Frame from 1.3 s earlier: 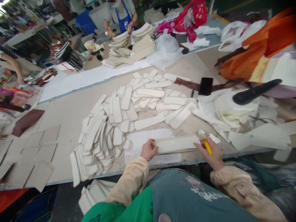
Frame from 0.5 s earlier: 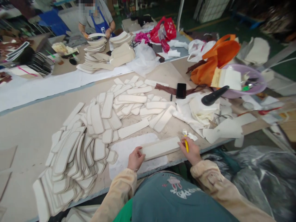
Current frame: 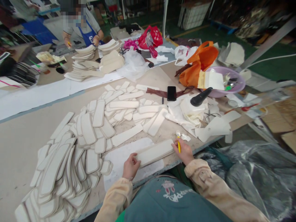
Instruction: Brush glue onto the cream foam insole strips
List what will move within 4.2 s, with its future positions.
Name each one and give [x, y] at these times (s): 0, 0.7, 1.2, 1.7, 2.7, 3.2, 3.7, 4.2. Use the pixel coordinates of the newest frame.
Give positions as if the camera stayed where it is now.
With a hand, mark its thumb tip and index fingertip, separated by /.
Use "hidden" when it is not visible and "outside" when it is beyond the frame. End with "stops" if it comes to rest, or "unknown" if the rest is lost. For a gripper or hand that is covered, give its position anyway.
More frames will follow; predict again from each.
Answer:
yellow-handled glue brush: [179, 144] [163, 152] [179, 145] [185, 139] [159, 100] [159, 101] [159, 102] [159, 99]
cream foam strip on beige backing: [156, 153] [153, 153] [155, 153] [157, 153] [146, 139] [145, 142] [147, 141] [148, 140]
left hand: [138, 161]/[137, 155] [139, 160]/[138, 154] [138, 162]/[137, 155] [141, 169]/[139, 164] [140, 178]/[143, 164] [140, 178]/[144, 167] [147, 176]/[146, 165] [145, 175]/[149, 167]
right hand: [174, 145]/[175, 143] [160, 159]/[159, 152] [174, 146]/[174, 141] [175, 141]/[178, 136] [140, 109]/[151, 103] [139, 110]/[152, 102] [141, 110]/[152, 103] [143, 109]/[151, 101]

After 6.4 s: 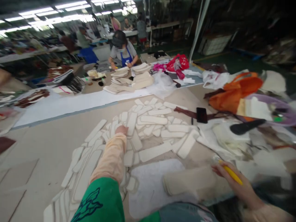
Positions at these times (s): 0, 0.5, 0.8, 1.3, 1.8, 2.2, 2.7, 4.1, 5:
yellow-handled glue brush: [230, 172] [232, 195] [203, 193] [208, 188] [207, 194] [191, 195] [202, 195] [195, 196] [220, 190]
left hand: [130, 126]/[127, 129] [181, 201]/[174, 175] [180, 201]/[174, 178] [179, 199]/[174, 179] [177, 197]/[173, 179] [178, 197]/[172, 179] [178, 199]/[172, 179] [177, 196]/[173, 179] [178, 198]/[172, 179]
right hand: [220, 170]/[220, 166] [227, 190]/[216, 187] [199, 189]/[195, 193] [201, 184]/[199, 189] [205, 192]/[204, 194] [184, 194]/[182, 198] [195, 192]/[192, 194] [193, 194]/[192, 194] [215, 188]/[211, 185]

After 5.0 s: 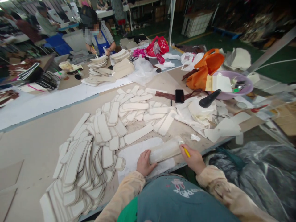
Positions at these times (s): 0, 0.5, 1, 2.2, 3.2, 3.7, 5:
yellow-handled glue brush: [185, 150] [170, 153] hidden [185, 147] [199, 148] [200, 145] [150, 132]
cream foam insole strip: [139, 134] [139, 134] [139, 134] [140, 128] [170, 157] [171, 155] [136, 153]
cream foam insole strip: hidden hidden hidden [141, 130] [169, 157] [170, 155] [145, 152]
left hand: [156, 164]/[152, 151] [157, 166]/[151, 151] [143, 145]/[141, 139] [133, 134]/[134, 136] [159, 167]/[158, 167] [156, 164]/[154, 168] [136, 151]/[148, 160]
right hand: [181, 150]/[179, 148] [165, 152]/[164, 156] unknown

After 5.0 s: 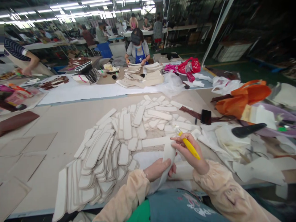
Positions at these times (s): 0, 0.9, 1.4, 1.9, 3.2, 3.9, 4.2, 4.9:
yellow-handled glue brush: [188, 145] [187, 147] [204, 147] [231, 159] [220, 173] [217, 172] [215, 171] [191, 176]
beige backing strip: [183, 171] [183, 171] [183, 171] [183, 171] [183, 171] [183, 171] [183, 171] [192, 169]
cream foam insole strip: [167, 162] [168, 149] [175, 151] [197, 153] [189, 168] [188, 168] stops
cream foam insole strip: [166, 163] [166, 152] [156, 151] [148, 145] stops
left hand: [171, 159]/[177, 173] [174, 157]/[173, 158] [161, 141]/[161, 143] [180, 159]/[179, 157] [169, 171]/[164, 166] [168, 170]/[166, 166] stops
right hand: [175, 146]/[181, 140] [174, 144]/[180, 142] [192, 144]/[200, 141] [216, 152]/[227, 152] [210, 171]/[214, 168] [210, 170]/[210, 167] [209, 170]/[209, 166] [188, 177]/[186, 171]

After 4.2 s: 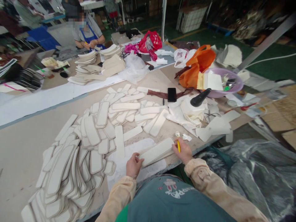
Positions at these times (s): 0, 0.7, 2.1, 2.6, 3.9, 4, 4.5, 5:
yellow-handled glue brush: [179, 144] [161, 157] [181, 127] [176, 123] [176, 119] [174, 120] [170, 117] [163, 120]
beige backing strip: [159, 158] [156, 153] [157, 152] [153, 151] [159, 145] [157, 147] stops
cream foam insole strip: [156, 152] [155, 153] [157, 151] [154, 149] [160, 144] [158, 146] [155, 144] [155, 146]
left hand: [141, 159]/[139, 156] [142, 159]/[140, 155] [141, 173]/[140, 169] [136, 177]/[134, 173] [145, 172]/[149, 168] [144, 170]/[149, 168] [144, 165]/[150, 163] [136, 167]/[146, 166]
right hand: [174, 145]/[174, 142] [158, 160]/[156, 154] [168, 129]/[174, 123] [159, 124]/[165, 120] [162, 122]/[167, 118] [161, 122]/[166, 118] [156, 120]/[162, 116] [151, 120]/[155, 117]

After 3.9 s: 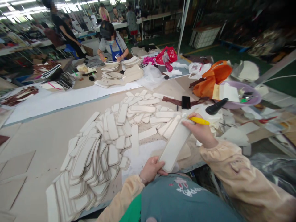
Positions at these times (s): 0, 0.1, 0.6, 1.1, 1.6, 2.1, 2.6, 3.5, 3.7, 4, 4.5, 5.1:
yellow-handled glue brush: [197, 120] [196, 121] [193, 117] [185, 120] [192, 128] [202, 150] [193, 152] [237, 152] [240, 142] [227, 130] [227, 130] [218, 148]
beige backing strip: [175, 146] [173, 147] [171, 145] [171, 147] [130, 126] [122, 113] stops
cream foam insole strip: [175, 145] [173, 147] [171, 145] [171, 146] [130, 125] [122, 112] stops
left hand: [167, 163]/[168, 163] [166, 162]/[168, 163] [166, 157]/[169, 158] [159, 158]/[165, 160] [128, 121]/[129, 121] [142, 134]/[138, 126] [162, 166]/[160, 150] [161, 163]/[160, 149] [160, 163]/[159, 149] [158, 164]/[155, 149] [157, 164]/[155, 151] [159, 166]/[155, 151]
right hand: [183, 122]/[188, 119] [183, 122]/[187, 119] [180, 119]/[184, 116] [174, 119]/[177, 118] [184, 126]/[186, 125] [194, 148]/[196, 146] [187, 152]/[189, 149] [231, 145]/[221, 144] [234, 135]/[224, 135] [221, 126]/[215, 128] [219, 126]/[214, 128] [212, 145]/[206, 146]

